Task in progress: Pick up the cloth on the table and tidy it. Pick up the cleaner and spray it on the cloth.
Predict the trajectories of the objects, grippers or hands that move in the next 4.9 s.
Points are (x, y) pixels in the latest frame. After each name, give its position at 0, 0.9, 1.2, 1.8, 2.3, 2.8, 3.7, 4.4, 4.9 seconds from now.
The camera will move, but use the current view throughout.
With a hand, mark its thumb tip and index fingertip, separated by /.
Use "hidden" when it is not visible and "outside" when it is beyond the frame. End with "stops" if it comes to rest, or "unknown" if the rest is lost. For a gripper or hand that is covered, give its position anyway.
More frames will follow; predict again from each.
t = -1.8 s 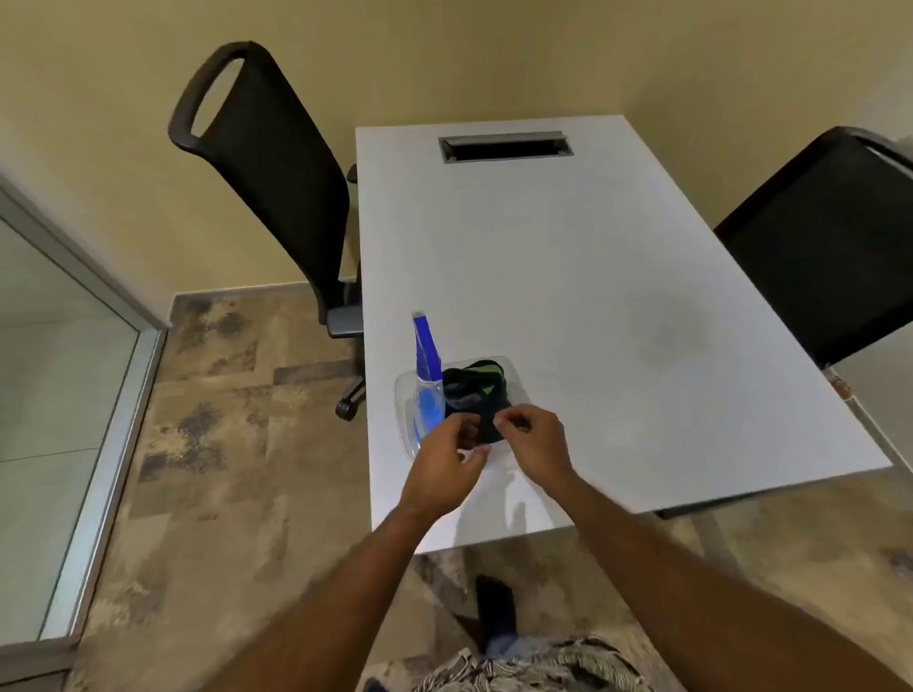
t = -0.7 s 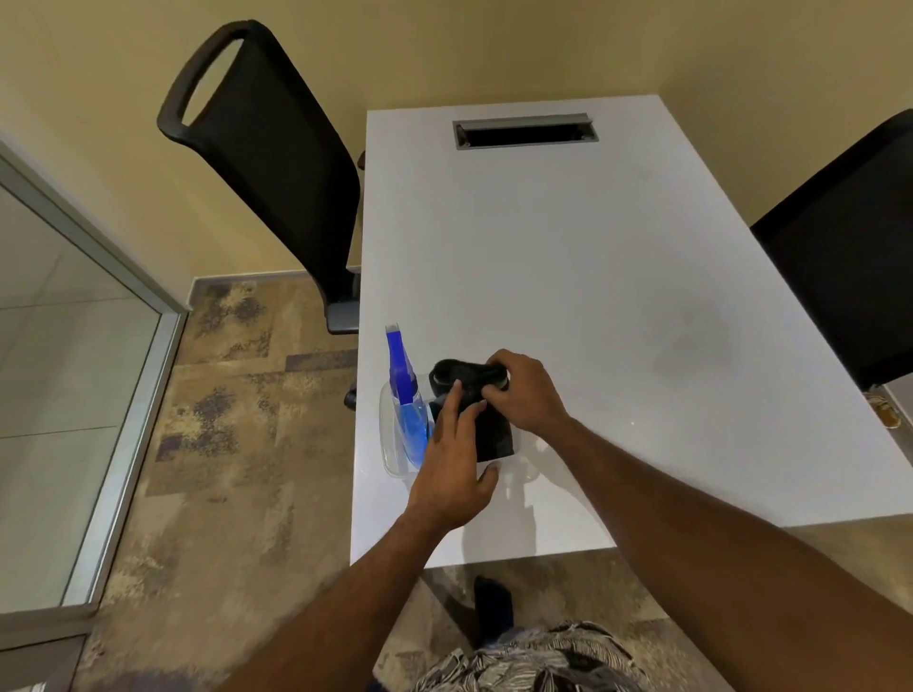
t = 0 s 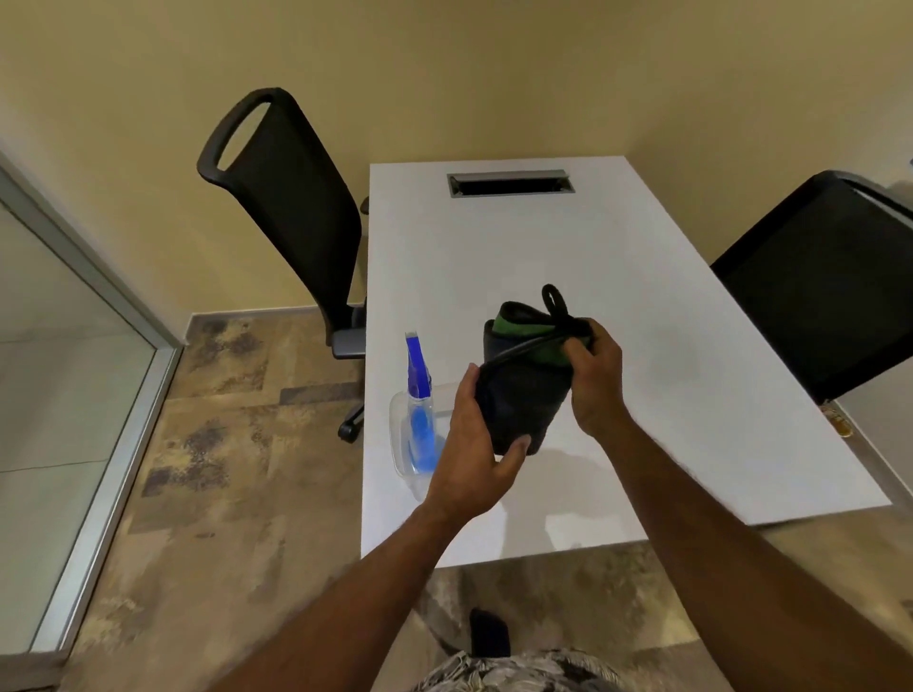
grey and green microfiber cloth: (525, 375) (315, 490) (273, 503) (234, 542) (228, 522) (204, 532) (229, 512) (225, 507) (233, 504)
left hand: (530, 430)/(480, 363) (295, 474)/(303, 468) (213, 471)/(225, 452) (113, 529)/(140, 529) (140, 522)/(153, 509) (139, 521)/(154, 511) (163, 498)/(187, 480) (208, 520)/(227, 499) (203, 523)/(217, 492)
right hand: (563, 344)/(554, 332) (362, 374)/(323, 395) (314, 424)/(281, 468) (292, 469)/(293, 455) (296, 443)/(336, 414) (246, 476)/(264, 469) (297, 452)/(301, 437) (391, 450)/(409, 458) (391, 406)/(428, 363)

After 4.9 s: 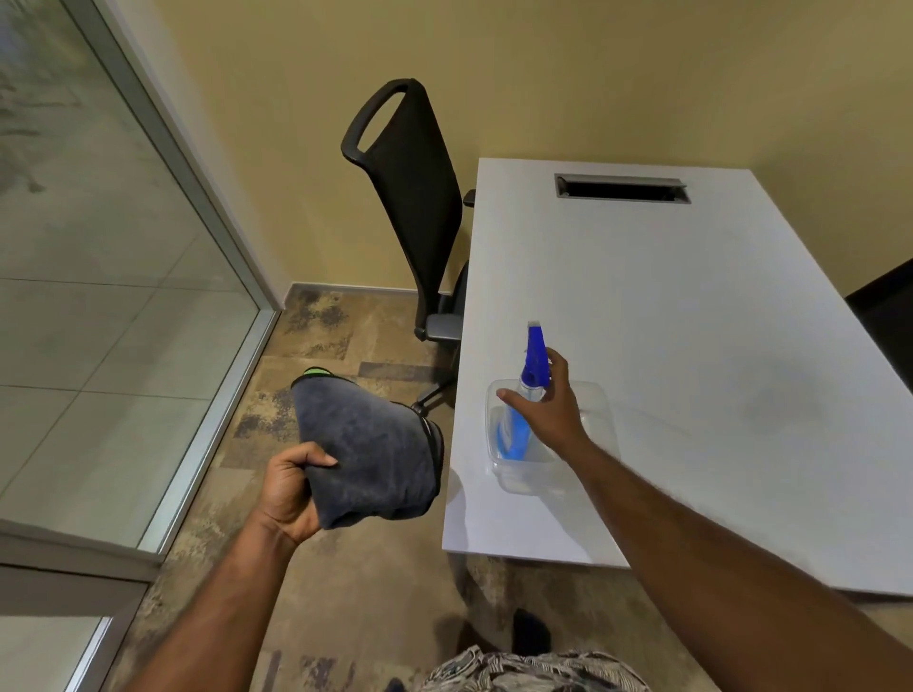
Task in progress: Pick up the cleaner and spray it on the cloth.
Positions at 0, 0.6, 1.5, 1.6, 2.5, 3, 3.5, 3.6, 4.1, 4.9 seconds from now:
grey and green microfiber cloth: (367, 452) (348, 434) (309, 421) (307, 420) (309, 419) (325, 411) (347, 420) (347, 420) (366, 430) (340, 469)
blue cleaner spray bottle: (524, 399) (530, 369) (452, 502) (451, 502) (456, 492) (464, 469) (551, 380) (554, 375) (531, 394) (527, 400)
left hand: (342, 463)/(359, 438) (317, 452)/(330, 420) (257, 395)/(291, 382) (255, 396)/(290, 382) (262, 396)/(288, 384) (278, 388)/(302, 377) (297, 396)/(318, 384) (299, 399)/(318, 385) (319, 406)/(345, 392) (302, 447)/(333, 428)
right hand: (500, 391)/(539, 355) (508, 351)/(521, 315) (386, 466)/(404, 466) (389, 466)/(404, 459) (409, 466)/(411, 449) (427, 447)/(431, 431) (529, 346)/(533, 329) (537, 336)/(547, 316) (516, 359)/(537, 342) (507, 384)/(530, 368)

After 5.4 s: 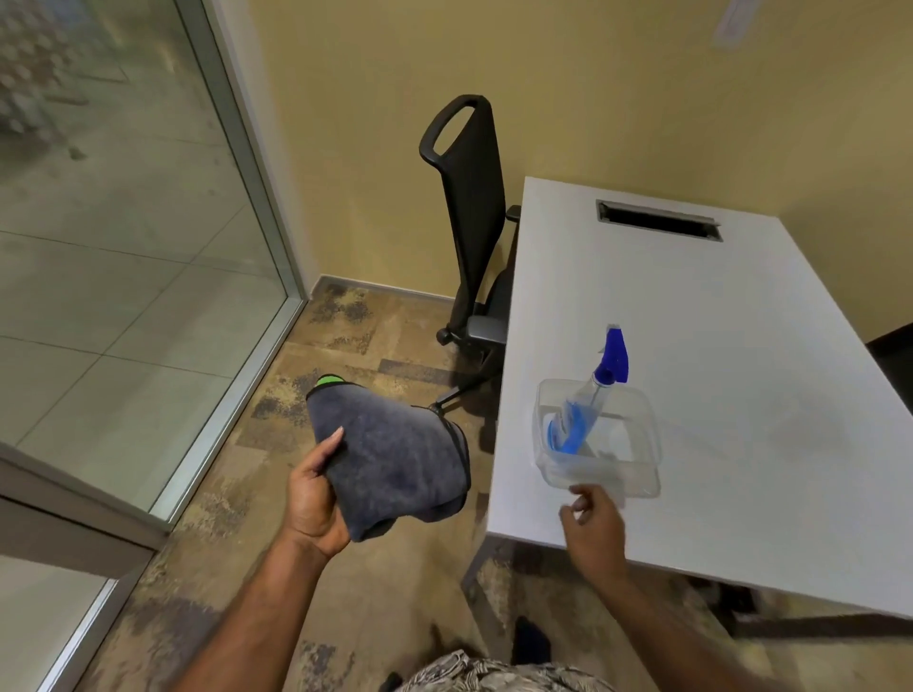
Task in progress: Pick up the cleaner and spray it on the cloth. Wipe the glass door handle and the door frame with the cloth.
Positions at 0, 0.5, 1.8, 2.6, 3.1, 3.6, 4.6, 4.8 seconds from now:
grey and green microfiber cloth: (389, 458) (235, 485) outside outside outside outside outside outside
left hand: (351, 431)/(375, 421) (185, 483)/(209, 463) outside outside unknown
right hand: (562, 510)/(569, 496) (281, 542)/(272, 540) outside outside outside outside outside outside

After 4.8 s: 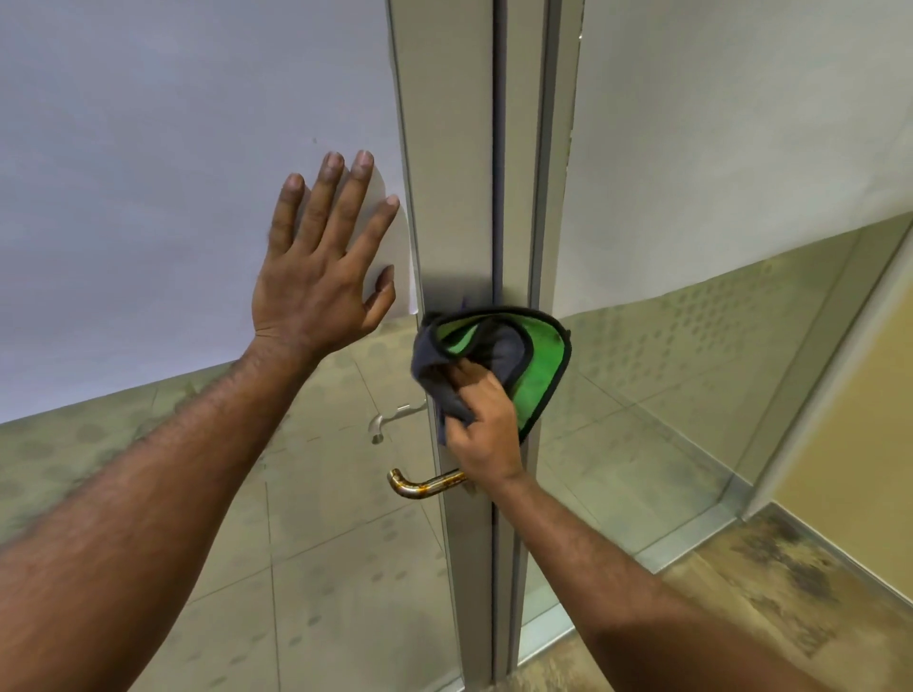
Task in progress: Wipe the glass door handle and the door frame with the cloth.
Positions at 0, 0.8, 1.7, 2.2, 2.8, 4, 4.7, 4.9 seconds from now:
grey and green microfiber cloth: (491, 365) (504, 373) (509, 351) (502, 336) (479, 352) (496, 377) (504, 340) (482, 320)
right hand: (453, 405)/(445, 386) (466, 407)/(461, 390) (469, 395)/(460, 367) (432, 383)/(440, 344) (449, 397)/(445, 365) (479, 408)/(471, 356) (468, 371)/(477, 302) (424, 348)/(452, 276)

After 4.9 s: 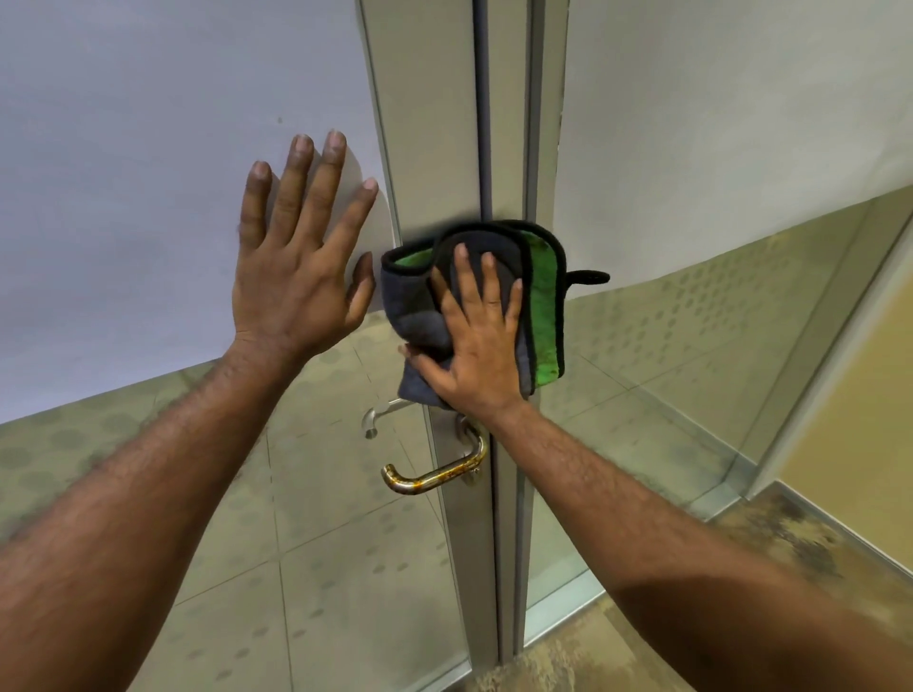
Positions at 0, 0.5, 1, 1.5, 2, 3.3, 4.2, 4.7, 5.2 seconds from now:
grey and green microfiber cloth: (472, 310) (491, 344) (496, 365) (483, 375) (473, 371) (495, 355) (477, 439) (491, 461) (500, 469)
left hand: (364, 244)/(360, 165) (376, 302)/(381, 238) (373, 300)/(382, 236) (382, 304)/(385, 237) (387, 305)/(384, 238) (365, 312)/(383, 236) (395, 307)/(387, 237) stops
right hand: (412, 341)/(439, 265) (460, 382)/(463, 309) (484, 397)/(454, 348) (470, 409)/(432, 361) (460, 406)/(430, 351) (480, 388)/(458, 325) (485, 471)/(450, 421) (494, 465)/(481, 424) (518, 459)/(501, 451)

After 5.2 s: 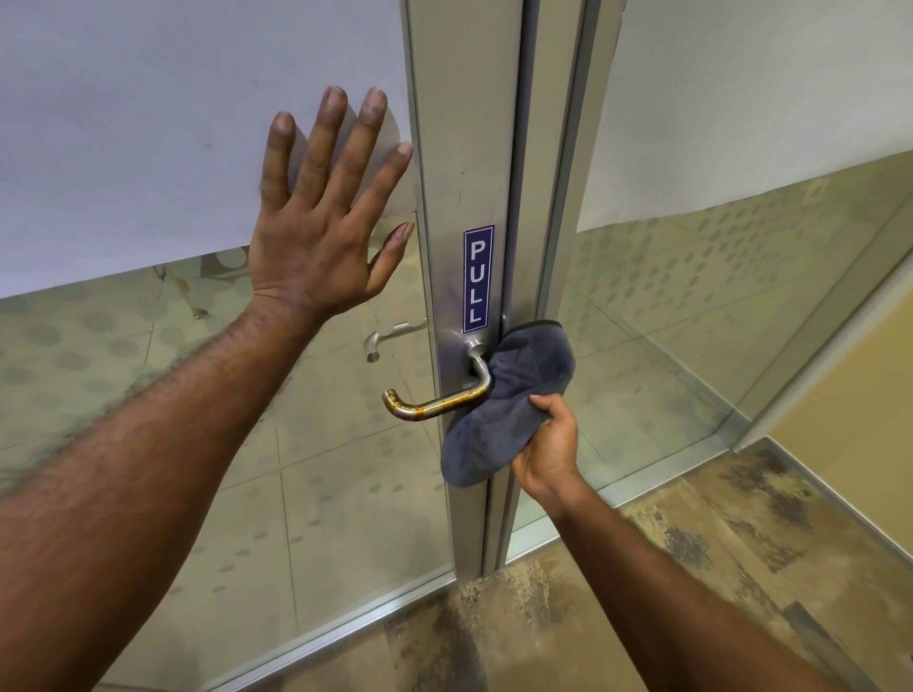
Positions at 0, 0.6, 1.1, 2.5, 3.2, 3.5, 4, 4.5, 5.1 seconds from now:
grey and green microfiber cloth: (506, 402) (468, 422) (491, 428) (453, 428) (475, 435) (440, 465) (486, 399) (477, 412) (471, 412)
right hand: (526, 394)/(509, 384) (483, 406)/(489, 360) (505, 412)/(498, 368) (479, 415)/(494, 366) (508, 417)/(503, 394) (488, 434)/(474, 418) (476, 432)/(453, 383) (463, 446)/(452, 386) (450, 439)/(439, 386)

